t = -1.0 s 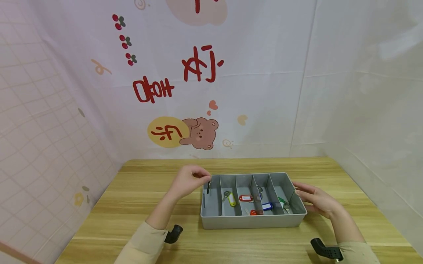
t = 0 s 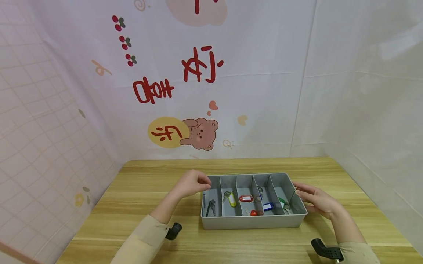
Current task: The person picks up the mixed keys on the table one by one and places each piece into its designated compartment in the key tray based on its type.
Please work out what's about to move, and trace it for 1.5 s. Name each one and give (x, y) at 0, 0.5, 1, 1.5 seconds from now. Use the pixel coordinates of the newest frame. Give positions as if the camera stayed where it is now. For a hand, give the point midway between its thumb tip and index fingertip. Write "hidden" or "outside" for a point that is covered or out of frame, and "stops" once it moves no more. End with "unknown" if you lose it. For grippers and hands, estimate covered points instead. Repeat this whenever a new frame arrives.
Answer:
left hand: (211, 188) (207, 187) (194, 188) (184, 188)

